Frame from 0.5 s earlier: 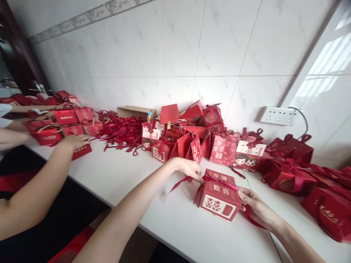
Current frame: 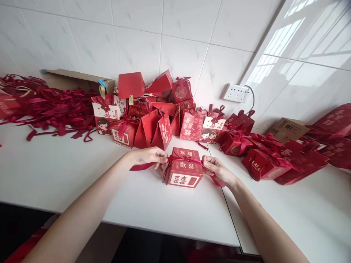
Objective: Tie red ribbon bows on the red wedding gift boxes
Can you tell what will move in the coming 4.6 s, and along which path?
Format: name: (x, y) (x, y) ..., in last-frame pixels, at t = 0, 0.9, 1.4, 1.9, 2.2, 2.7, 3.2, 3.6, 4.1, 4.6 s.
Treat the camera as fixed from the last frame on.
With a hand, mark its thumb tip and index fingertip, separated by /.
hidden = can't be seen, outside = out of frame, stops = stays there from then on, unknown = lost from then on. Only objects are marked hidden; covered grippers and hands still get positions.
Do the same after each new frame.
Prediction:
red wedding gift box with white double-happiness panel: (184, 169) (184, 169) (184, 170) (184, 170) (185, 174) (186, 184) (183, 191) (182, 192) (183, 193) (181, 195)
red satin ribbon: (184, 159) (184, 158) (183, 159) (183, 160) (187, 163) (180, 163) (180, 163) (179, 164) (172, 165) (179, 165)
left hand: (171, 162)/(161, 166) (174, 166)/(165, 169) (173, 166)/(166, 169) (169, 163)/(162, 166) (170, 161)/(160, 166) (169, 173)/(170, 164) (179, 161)/(176, 165) (183, 156)/(185, 161) (169, 169)/(171, 173) (177, 167)/(174, 171)
right hand: (203, 162)/(207, 168) (201, 163)/(203, 172) (201, 164)/(203, 172) (202, 164)/(205, 172) (208, 162)/(208, 169) (186, 158)/(178, 159) (182, 163)/(181, 156) (179, 165)/(179, 164) (178, 166)/(176, 162) (178, 170)/(177, 167)

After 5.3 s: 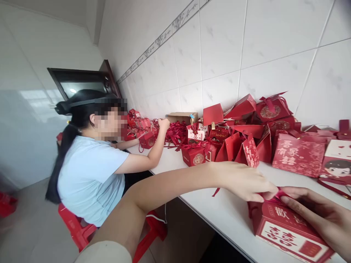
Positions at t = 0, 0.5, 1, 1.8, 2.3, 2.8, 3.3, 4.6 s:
red wedding gift box with white double-happiness panel: (288, 230) (281, 223) (287, 229) (280, 214) (281, 215) (278, 218) (281, 218) (283, 218)
red satin ribbon: (279, 196) (279, 195) (280, 195) (277, 195) (279, 197) (278, 203) (279, 203) (275, 188)
left hand: (262, 200)/(259, 202) (263, 202)/(259, 199) (258, 198)/(257, 198) (273, 187)/(247, 191) (266, 195)/(249, 192) (256, 196)/(245, 197) (259, 196)/(245, 203) (269, 192)/(259, 190)

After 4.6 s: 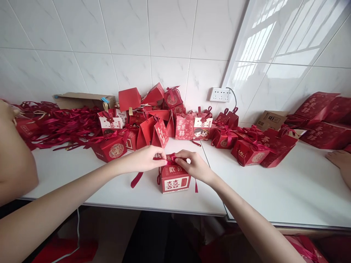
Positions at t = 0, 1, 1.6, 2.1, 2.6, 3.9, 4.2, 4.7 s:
left hand: (168, 162)/(163, 164) (161, 157)/(163, 162) (166, 156)/(164, 160) (171, 156)/(169, 158) (173, 157)/(172, 161) (172, 147)/(175, 149) (170, 156)/(172, 157) (174, 161)/(172, 159)
right hand: (176, 159)/(170, 161) (178, 158)/(176, 158) (177, 157)/(175, 159) (175, 160)/(173, 160) (176, 160)/(174, 159) (174, 161)/(176, 157) (175, 160)/(180, 158) (177, 159)/(180, 159)

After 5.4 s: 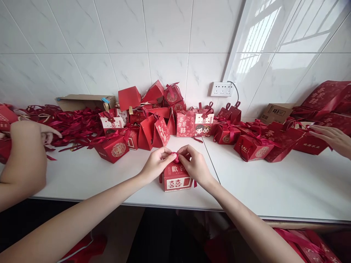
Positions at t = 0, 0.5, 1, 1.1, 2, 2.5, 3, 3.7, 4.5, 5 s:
left hand: (177, 154)/(175, 157) (176, 154)/(170, 159) (172, 156)/(166, 160) (172, 156)/(166, 161) (166, 162)/(160, 166) (166, 169)/(163, 172) (165, 171)/(161, 174) (169, 161)/(162, 168) stops
right hand: (180, 156)/(178, 157) (180, 163)/(180, 162) (180, 159)/(178, 162) (180, 159)/(178, 162) (192, 161)/(190, 163) (164, 153)/(172, 159) (168, 148)/(171, 154) (182, 165)/(183, 168) (182, 160)/(189, 163) (185, 155)/(193, 163)

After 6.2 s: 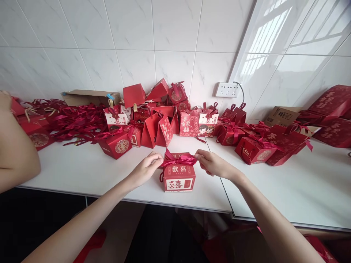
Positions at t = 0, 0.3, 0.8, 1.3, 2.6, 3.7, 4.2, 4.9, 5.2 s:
red wedding gift box with white double-happiness panel: (179, 174) (179, 174) (179, 175) (179, 174) (171, 178) stops
red satin ribbon: (179, 160) (181, 160) (184, 161) (183, 162) (173, 160) (175, 160) (176, 161) (171, 163) (170, 164)
left hand: (162, 158)/(161, 166) (173, 160)/(173, 160) (177, 161)/(179, 163) (177, 162)/(179, 165) (169, 164)/(174, 163) (171, 164)/(173, 164) (170, 164)/(173, 165) outside (112, 156)/(108, 157)
right hand: (195, 154)/(200, 163) (178, 147)/(179, 152) (171, 150)/(170, 154) (173, 137)/(177, 146) (165, 149)/(171, 151) (179, 161)/(179, 163) (180, 161)/(183, 167) unknown

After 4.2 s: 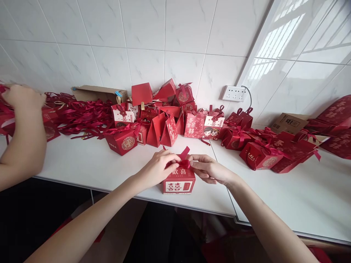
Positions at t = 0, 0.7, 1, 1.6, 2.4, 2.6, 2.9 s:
red satin ribbon: (183, 161) (178, 163) (176, 164) (175, 160) (177, 162) stops
left hand: (176, 163)/(179, 164) outside (122, 152)/(118, 153) (163, 158)/(153, 169) (164, 162)/(158, 172) stops

